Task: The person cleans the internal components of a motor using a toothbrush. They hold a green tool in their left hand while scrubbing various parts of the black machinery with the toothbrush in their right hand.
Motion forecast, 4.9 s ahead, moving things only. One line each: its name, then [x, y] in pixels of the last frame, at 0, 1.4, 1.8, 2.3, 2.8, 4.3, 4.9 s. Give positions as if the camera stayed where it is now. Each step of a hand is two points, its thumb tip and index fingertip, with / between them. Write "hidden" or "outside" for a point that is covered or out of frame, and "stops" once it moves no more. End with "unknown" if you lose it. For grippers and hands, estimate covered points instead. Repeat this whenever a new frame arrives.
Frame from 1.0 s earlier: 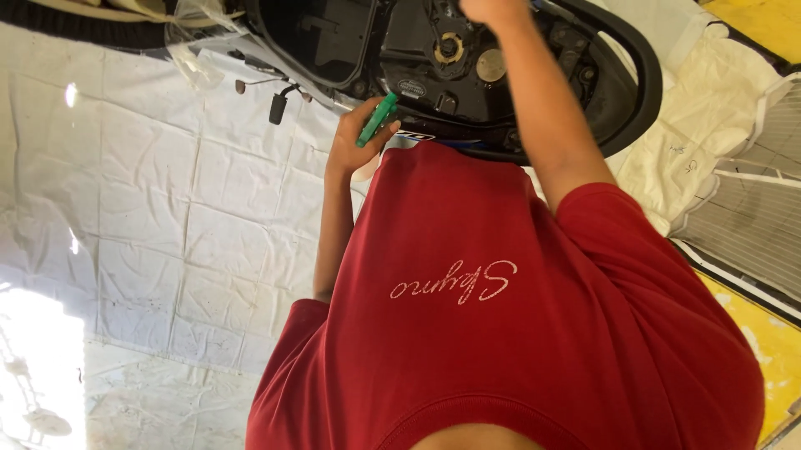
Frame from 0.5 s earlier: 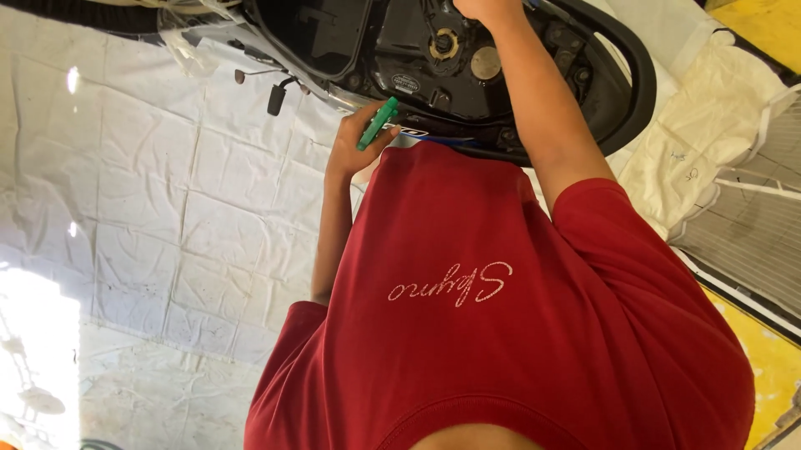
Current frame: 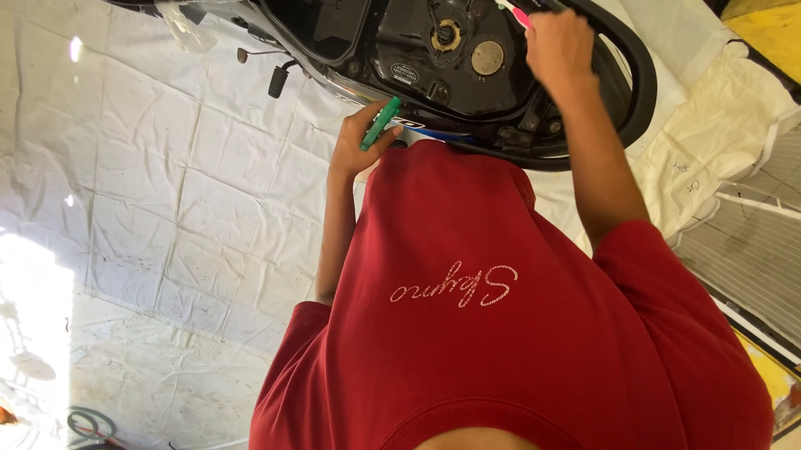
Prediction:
pink and white toothbrush: [521, 16] [468, 60] [459, 85] [462, 70] [481, 60] [540, 37] [524, 54]
left hand: [397, 129]/[395, 101] [405, 133]/[395, 99] [406, 134]/[398, 107] [410, 136]/[405, 109] [406, 146]/[412, 112] [405, 135]/[407, 115] [401, 130]/[405, 108]
right hand: [531, 24]/[535, 29] [484, 77]/[487, 81] [479, 82]/[484, 89] [484, 76]/[486, 81] [496, 73]/[500, 79] [553, 57]/[554, 61] [539, 65]/[541, 67]

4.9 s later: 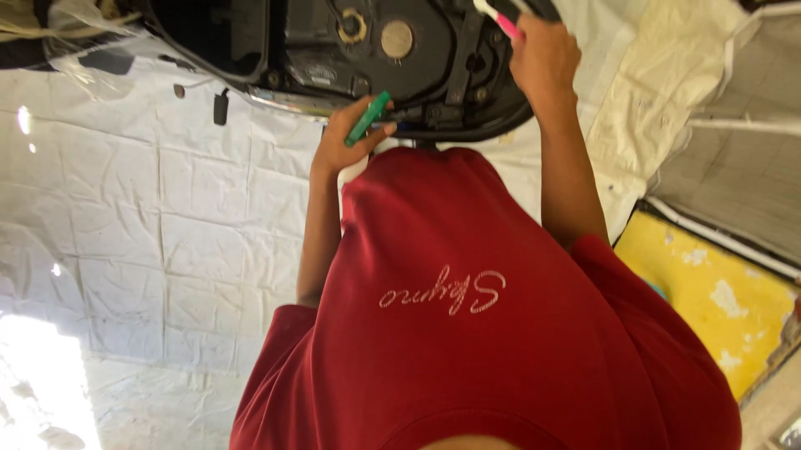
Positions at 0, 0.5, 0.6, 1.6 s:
pink and white toothbrush: [503, 22] [512, 10] [515, 6] [515, 4]

